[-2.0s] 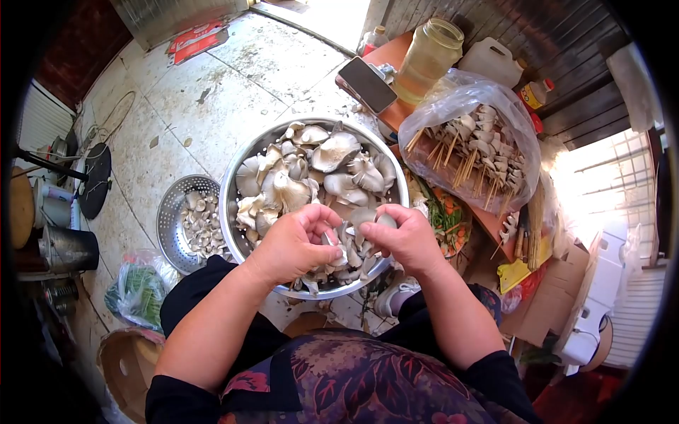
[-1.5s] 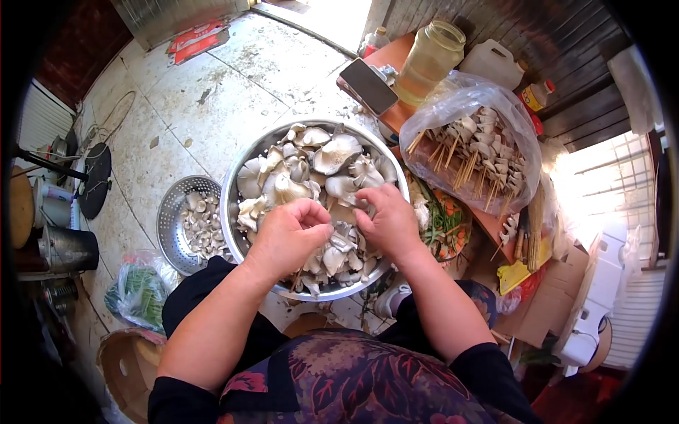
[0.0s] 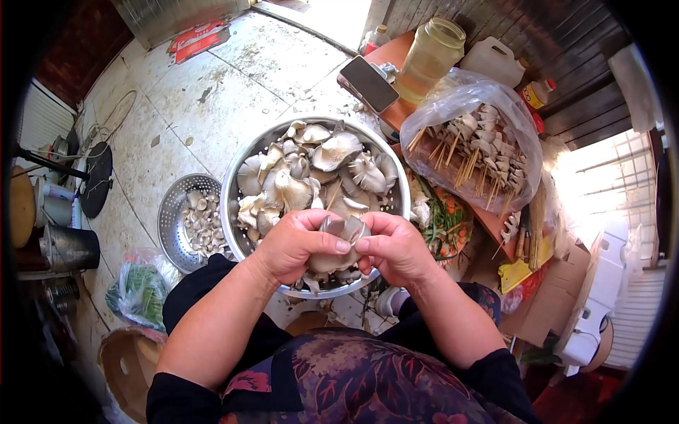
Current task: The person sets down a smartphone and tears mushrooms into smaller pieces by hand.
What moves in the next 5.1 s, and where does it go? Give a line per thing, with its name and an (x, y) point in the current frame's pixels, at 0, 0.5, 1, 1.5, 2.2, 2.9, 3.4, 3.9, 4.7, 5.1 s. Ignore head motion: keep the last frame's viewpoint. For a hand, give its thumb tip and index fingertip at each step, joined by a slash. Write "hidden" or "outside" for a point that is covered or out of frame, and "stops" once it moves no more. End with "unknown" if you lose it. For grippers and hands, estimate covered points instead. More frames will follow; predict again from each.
gray oyster mushroom: (342, 237) (349, 234) (347, 227) (350, 229) (379, 213) (351, 233) (349, 237) (345, 226) hidden hidden
large beige oyster mushroom: (291, 191) (291, 191) (291, 191) (291, 191) (291, 191) (291, 191) (291, 191) (291, 191) (300, 198) (387, 202)
left hand: (346, 247)/(348, 231) (360, 261)/(352, 221) (354, 234)/(350, 227) (359, 252)/(347, 212) (343, 234)/(333, 203) (351, 257)/(355, 219) (347, 260)/(353, 222) (317, 248)/(325, 224) (280, 203)/(286, 187) (336, 228)/(352, 222)
right hand: (357, 239)/(359, 237) (351, 242)/(351, 237) (362, 225)/(361, 223) (354, 234)/(353, 224) (371, 217)/(369, 207) (353, 244)/(350, 238) (352, 243)/(350, 241) (350, 242)/(354, 224) (355, 251)/(358, 234) (378, 206)/(357, 218)

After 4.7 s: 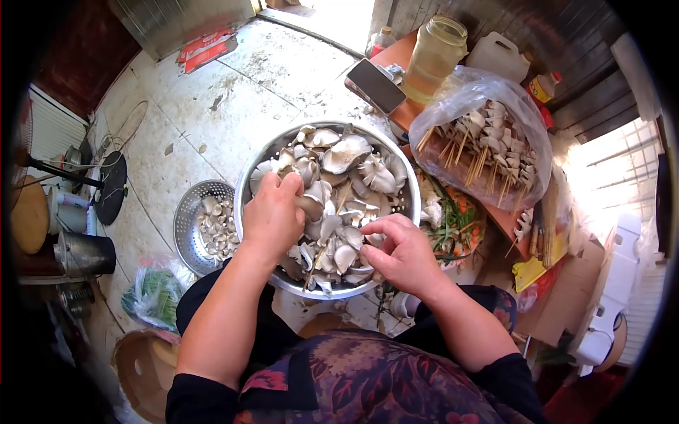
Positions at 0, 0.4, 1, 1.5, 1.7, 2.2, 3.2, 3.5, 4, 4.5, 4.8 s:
large beige oyster mushroom: (307, 199) (372, 201) (372, 224) (356, 240) (353, 244) (354, 241) (350, 241) (345, 243) (338, 232) (346, 242) (347, 238)
left hand: (291, 206)/(296, 190) (344, 229)/(359, 222) (344, 209)/(325, 186) (357, 243)/(353, 233) (357, 246)/(359, 234) (358, 243)/(351, 221) (355, 250)/(352, 228) (355, 253)/(358, 239) (351, 241)/(342, 213) (360, 257)/(358, 244) (362, 252)/(361, 239)
right hand: (365, 251)/(367, 234) (385, 206)/(365, 219) (383, 223)/(376, 223) (363, 234)/(363, 229) (364, 240)/(363, 236) (378, 230)/(373, 225) (359, 238)/(363, 240) (364, 238)/(366, 238) (370, 220)/(371, 221) (361, 244)/(359, 237) (371, 231)/(364, 224)

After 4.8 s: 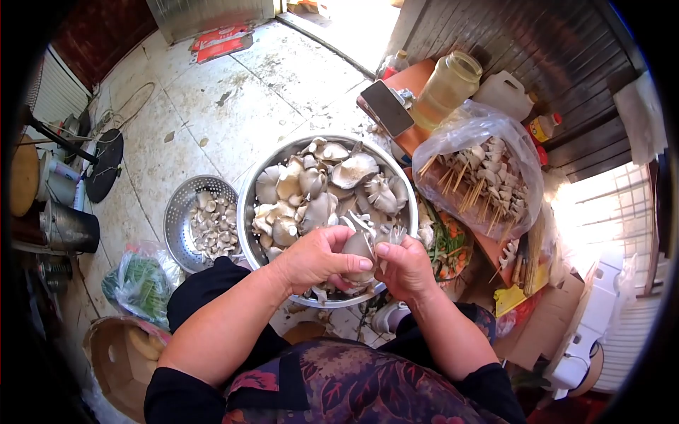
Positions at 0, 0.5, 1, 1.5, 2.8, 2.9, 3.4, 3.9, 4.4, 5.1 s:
large beige oyster mushroom: (360, 250) (367, 236) (376, 246) (403, 223) (384, 226) (361, 238) (355, 235) hidden hidden hidden
pale gray oyster mushroom: hidden hidden (314, 182) (314, 182) (314, 182) (314, 182) (315, 181) (361, 193) (378, 230) (376, 248)
left hand: (371, 264)/(369, 252) (358, 252)/(359, 242) (365, 251)/(369, 250) (348, 229)/(354, 226) (340, 233)/(333, 219) (331, 249)/(334, 242) (317, 196)/(308, 189) (333, 197)/(341, 186) (374, 239)/(367, 216) (371, 252)/(376, 242)
right hand: (379, 245)/(372, 239) (389, 233)/(382, 231) (378, 252)/(370, 245) (397, 233)/(387, 228) (395, 224)/(386, 227) (365, 244)/(362, 242) (361, 256)/(367, 240) (383, 245)/(375, 235) (386, 237)/(383, 236) (385, 251)/(382, 251)

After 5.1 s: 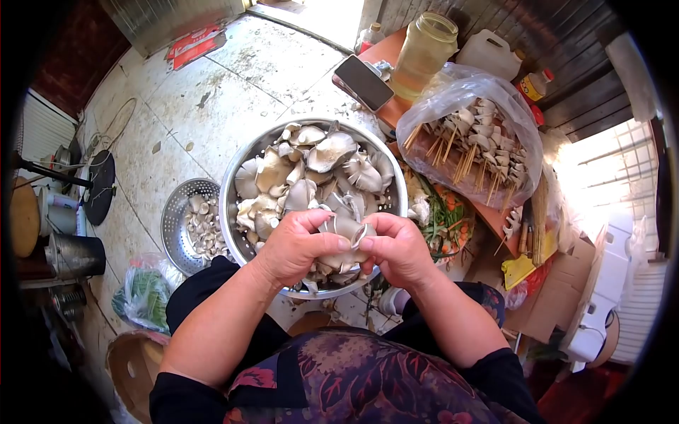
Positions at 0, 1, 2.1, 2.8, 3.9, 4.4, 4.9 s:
pale gray oyster mushroom: (344, 236) (347, 232) (357, 223) hidden hidden hidden hidden
gray-brown oyster mushroom: (300, 195) (300, 195) (300, 195) (306, 197) (324, 216) (300, 209) (318, 226)
left hand: (346, 240)/(353, 228) (351, 251)/(345, 207) (297, 224)/(295, 214) (299, 206)/(284, 194) (326, 229)/(321, 217) (312, 205)/(310, 195) (335, 240)/(331, 228)
right hand: (362, 237)/(360, 236) (350, 235)/(347, 232) (345, 234)/(346, 224) (351, 247)/(357, 216) (337, 222)/(340, 216) (372, 192)/(371, 192) (343, 227)/(335, 216)

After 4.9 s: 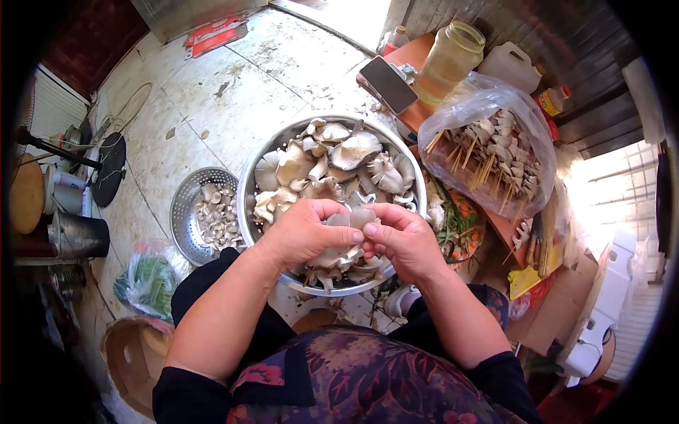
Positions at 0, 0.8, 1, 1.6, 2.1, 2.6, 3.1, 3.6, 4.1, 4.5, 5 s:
gray-brown oyster mushroom: (348, 223) (361, 209) (350, 197) (348, 218) (357, 223) (355, 226) (343, 207) (360, 221) (368, 218) (373, 220) (349, 206)
left hand: (361, 238)/(356, 226) (356, 224)/(357, 223) (347, 212)/(350, 210) (359, 251)/(340, 194) (358, 243)/(352, 228) (358, 235)/(359, 221) (347, 211)/(345, 203) (361, 234)/(361, 221) (370, 241)/(354, 208) (365, 234)/(352, 204) (307, 191)/(305, 178)
right hand: (370, 225)/(361, 214) (372, 217)/(381, 203) (379, 205)/(388, 196) (357, 230)/(358, 220) (371, 226)/(373, 226) (372, 224)/(369, 219) (396, 202)/(393, 198) (371, 227)/(367, 219) (368, 225)/(365, 214) (382, 214)/(378, 205) (365, 224)/(366, 207)

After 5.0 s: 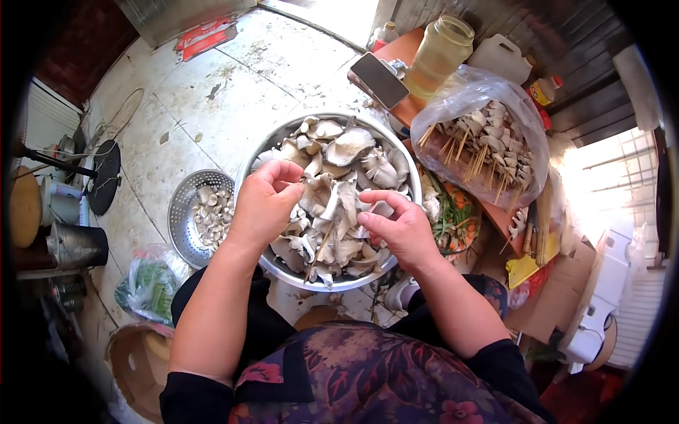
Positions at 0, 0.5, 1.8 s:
ruffled beige oyster mushroom: (315, 194) (325, 189) (357, 208)
left hand: (303, 188)/(301, 176) (316, 187)/(311, 182) (332, 194)/(329, 184)
right hand: (361, 218)/(362, 201) (360, 230)/(360, 211) (392, 199)/(393, 198)

